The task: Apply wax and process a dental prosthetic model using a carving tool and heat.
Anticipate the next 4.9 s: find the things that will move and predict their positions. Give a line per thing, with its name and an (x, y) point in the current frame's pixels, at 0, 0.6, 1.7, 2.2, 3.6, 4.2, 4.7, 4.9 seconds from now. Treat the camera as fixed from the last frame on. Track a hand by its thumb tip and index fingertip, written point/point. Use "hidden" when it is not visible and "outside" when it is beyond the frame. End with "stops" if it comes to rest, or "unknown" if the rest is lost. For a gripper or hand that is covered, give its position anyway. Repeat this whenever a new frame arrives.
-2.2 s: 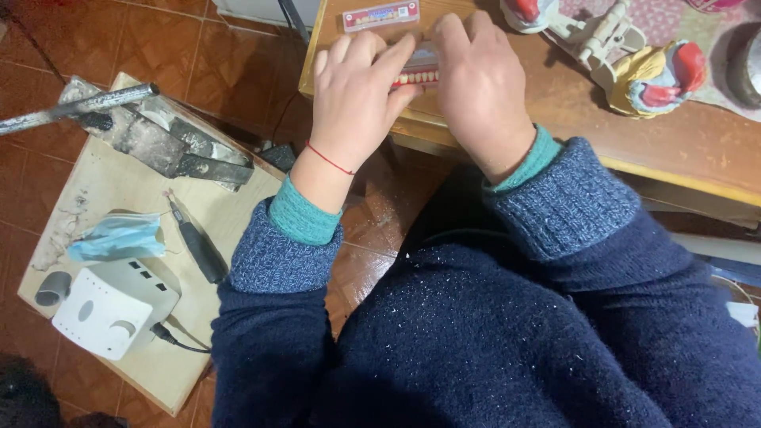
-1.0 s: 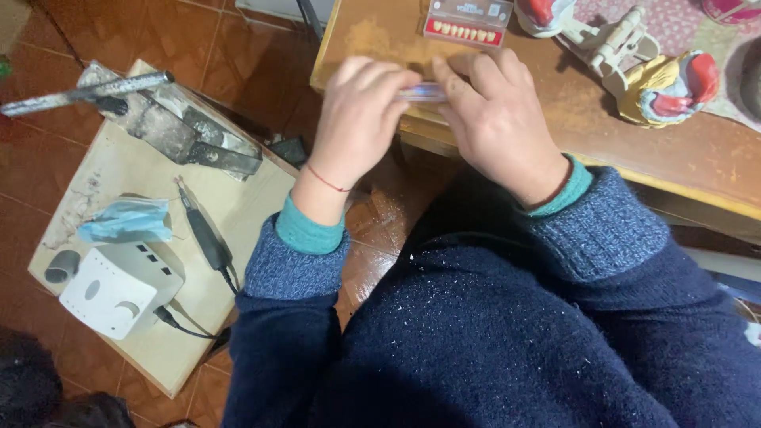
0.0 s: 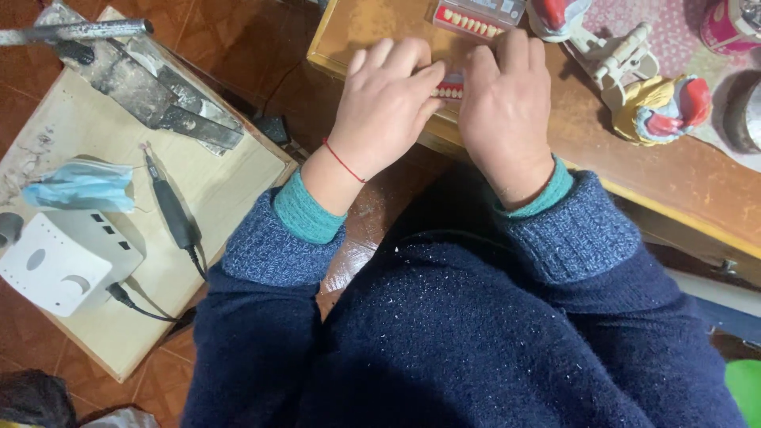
clear case of denture teeth on a red strip: (477, 14) (479, 33) (477, 45) (484, 41) (477, 36) stops
second clear case of denture teeth on a red strip: (446, 89) (390, 15) outside stops
left hand: (438, 104)/(443, 68) (376, 40)/(370, 3) (466, 70)/(465, 40) (445, 44)/(458, 24) (470, 65)/(469, 45) stops
right hand: (476, 74)/(475, 60) (479, 83)/(483, 41) (504, 101)/(496, 61) (535, 89)/(524, 67) (501, 105)/(504, 61) (499, 109)/(505, 64) stops

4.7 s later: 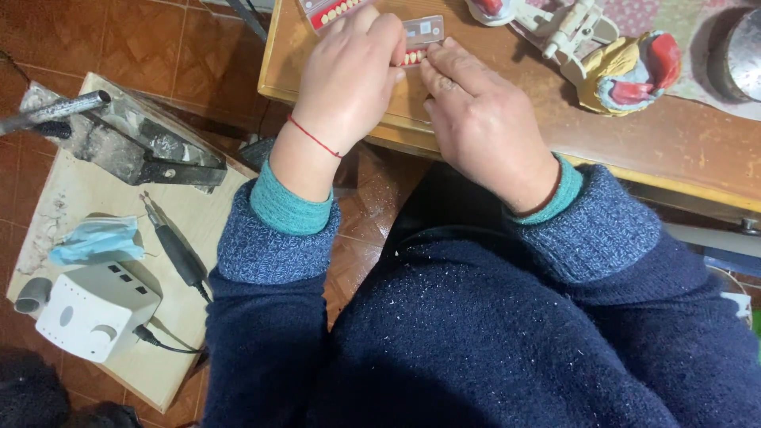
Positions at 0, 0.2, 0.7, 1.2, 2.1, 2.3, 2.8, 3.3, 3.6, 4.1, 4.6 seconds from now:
small artificial tooth: (395, 61) (396, 61) (395, 62) (414, 124) hidden hidden hidden hidden hidden hidden (240, 293)
corded rotary handpiece with a pink bur: (176, 248) (176, 248) (176, 248) (176, 248) (176, 248) (176, 248) (166, 278) (255, 289) (291, 219) (300, 246) (264, 310)
left hand: (402, 71)/(390, 54) (402, 70)/(390, 51) (403, 71)/(384, 55) (419, 124)/(396, 115) (334, 267)/(331, 265) (259, 257)/(256, 258) (206, 261)/(208, 260) (309, 313)/(308, 303) (235, 280)/(241, 277) (191, 272)/(190, 268) (242, 290)/(237, 285)
right hand: (433, 106)/(423, 64) (432, 108)/(422, 64) (428, 116)/(420, 62) (435, 126)/(428, 96) (376, 266)/(364, 266) (418, 274)/(407, 270) (447, 185)/(448, 182) (271, 271)/(262, 260) (278, 206)/(286, 202) (298, 224)/(298, 222) (277, 284)/(262, 270)

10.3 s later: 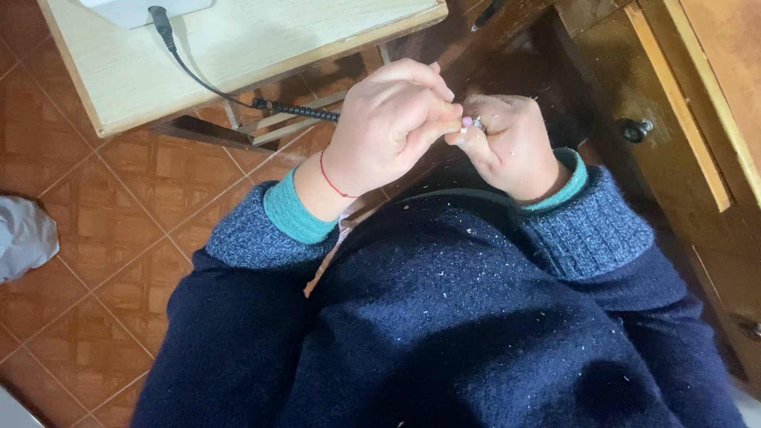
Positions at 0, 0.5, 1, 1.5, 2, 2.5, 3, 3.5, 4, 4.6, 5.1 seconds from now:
right hand: (443, 131)/(464, 132) (443, 137)/(463, 134) (443, 132)/(462, 132) (444, 128)/(459, 130) (448, 128)/(445, 130) (449, 128)/(444, 128) (447, 125)/(459, 129) (444, 125)/(470, 130) (445, 135)/(464, 133) stops

